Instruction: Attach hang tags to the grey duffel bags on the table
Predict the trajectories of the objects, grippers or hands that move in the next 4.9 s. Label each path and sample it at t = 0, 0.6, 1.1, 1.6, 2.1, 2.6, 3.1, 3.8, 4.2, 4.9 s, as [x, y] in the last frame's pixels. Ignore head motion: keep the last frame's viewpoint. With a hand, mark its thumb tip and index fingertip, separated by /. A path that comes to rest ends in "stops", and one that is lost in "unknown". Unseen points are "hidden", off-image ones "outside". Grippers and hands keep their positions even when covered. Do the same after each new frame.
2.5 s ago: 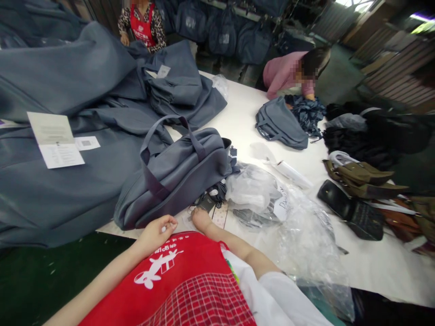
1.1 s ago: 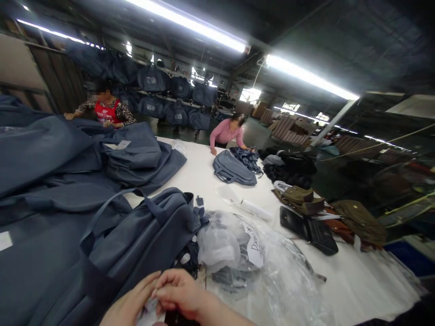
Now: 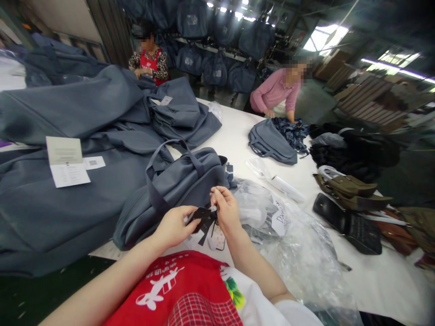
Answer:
black and white hang tags: [203, 219] [188, 210] [191, 208] [198, 205] [193, 216] [189, 223] [159, 252] [144, 268] [100, 251] [133, 230]
left hand: [201, 218]/[201, 217] [183, 225]/[193, 218] [183, 224]/[192, 219] [190, 226]/[190, 227] [188, 215]/[186, 218] [189, 214]/[193, 211] [174, 224]/[171, 229] [169, 239]/[173, 235] [116, 213]/[124, 222] [151, 204]/[153, 211]
right hand: [215, 191]/[212, 192] [198, 215]/[203, 227] [206, 210]/[208, 218] [210, 206]/[207, 209] [200, 217]/[196, 214] [190, 225]/[188, 229] [212, 200]/[211, 195] [200, 193]/[188, 196] [169, 189]/[167, 185] [158, 198]/[145, 196]

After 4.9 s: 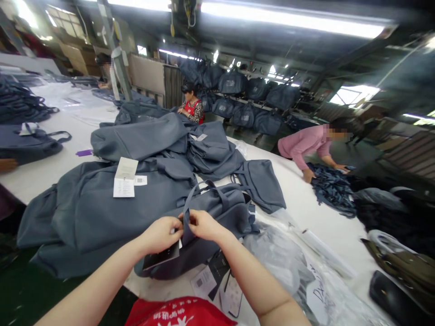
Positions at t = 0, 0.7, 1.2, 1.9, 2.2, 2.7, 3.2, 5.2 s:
grey duffel bag: [200, 226] [200, 227] [202, 223] [205, 219] [202, 218] [202, 218] [200, 218] [155, 112]
black and white hang tags: [162, 254] [165, 252] [172, 258] [180, 242] [193, 242] [196, 249] [192, 248] hidden
left hand: [181, 232]/[181, 239] [183, 228]/[183, 235] [192, 226]/[187, 234] [182, 212]/[176, 222] [185, 220]/[183, 232] [185, 225]/[187, 236] [179, 215]/[174, 226] unknown
right hand: [188, 227]/[177, 222] [191, 227]/[181, 227] [195, 221]/[196, 225] [192, 282]/[184, 247] [180, 275]/[172, 258] [208, 241]/[202, 244] [195, 249]/[201, 247] [221, 227]/[220, 222]

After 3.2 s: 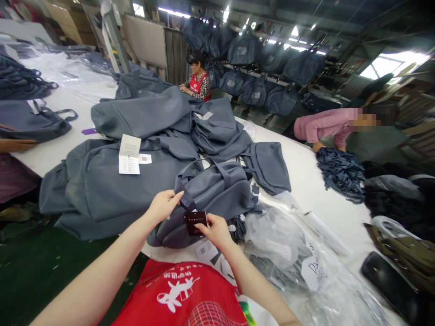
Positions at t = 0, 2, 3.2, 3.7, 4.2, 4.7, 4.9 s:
grey duffel bag: [204, 197] [156, 86] stops
grey duffel bag: [268, 167] [268, 167] [273, 161] [197, 198] [200, 207] [189, 213] [187, 215]
right hand: [199, 225]/[204, 222] [224, 206]/[224, 202] [307, 140]/[303, 151] [189, 226]/[192, 224] [186, 249]/[192, 244] [234, 183]/[227, 166] [230, 181]/[224, 166]

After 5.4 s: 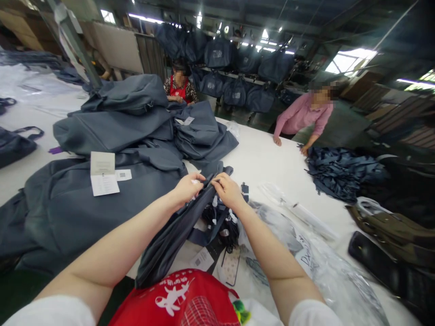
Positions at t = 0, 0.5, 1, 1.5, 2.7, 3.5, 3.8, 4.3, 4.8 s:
grey duffel bag: [180, 225] [194, 211] [194, 209] [193, 215] [193, 216] [186, 213] [182, 211] [176, 208] [180, 208]
left hand: [204, 185]/[205, 181] [95, 264]/[94, 266] [181, 224]/[179, 221] [166, 208]/[168, 215] [161, 215]/[164, 203] [149, 198]/[145, 196] unknown
right hand: [214, 181]/[211, 184] [232, 189]/[230, 191] [220, 189]/[229, 173] [191, 244]/[194, 248] [172, 213]/[172, 209] [142, 228]/[142, 226] [208, 243]/[212, 257] [207, 265]/[210, 257] [214, 253]/[214, 252]

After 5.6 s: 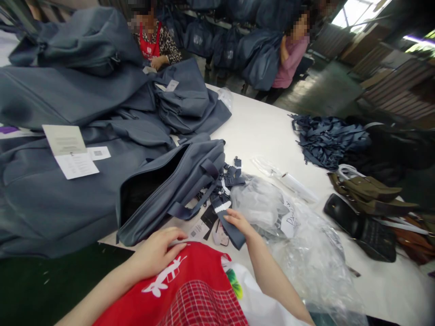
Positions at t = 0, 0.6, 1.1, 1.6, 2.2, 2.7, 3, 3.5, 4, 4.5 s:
grey duffel bag: [170, 188] [170, 188] [187, 171] [182, 190] [181, 189] [182, 189] [182, 190] [185, 193] [170, 200] [173, 206]
folded grey shoulder strap: [228, 220] [168, 217] hidden hidden hidden hidden hidden hidden [141, 226] hidden
left hand: [184, 243]/[188, 241] [119, 206]/[130, 206] [119, 215]/[121, 218] [126, 230]/[129, 239] [101, 233]/[112, 239] [117, 245]/[122, 248] [120, 244]/[122, 246] [125, 244]/[128, 245] [111, 223]/[103, 210] [206, 179]/[211, 171]
right hand: [222, 216]/[218, 215] [161, 223]/[146, 228] unknown

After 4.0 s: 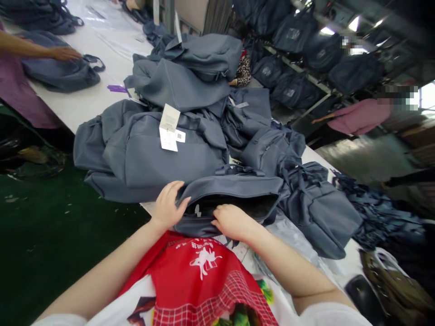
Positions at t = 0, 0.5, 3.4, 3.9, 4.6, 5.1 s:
grey duffel bag: [228, 201] [232, 209] [251, 111] stops
grey duffel bag: [272, 149] [272, 149] [272, 149] [266, 164] [261, 204] [228, 191]
left hand: [187, 199]/[185, 185] [272, 200]/[278, 195] unknown
right hand: [211, 223]/[215, 221] [300, 208]/[294, 207] [273, 152]/[281, 152] [277, 159]/[276, 160] [316, 195]/[305, 190] [215, 204]/[215, 208]

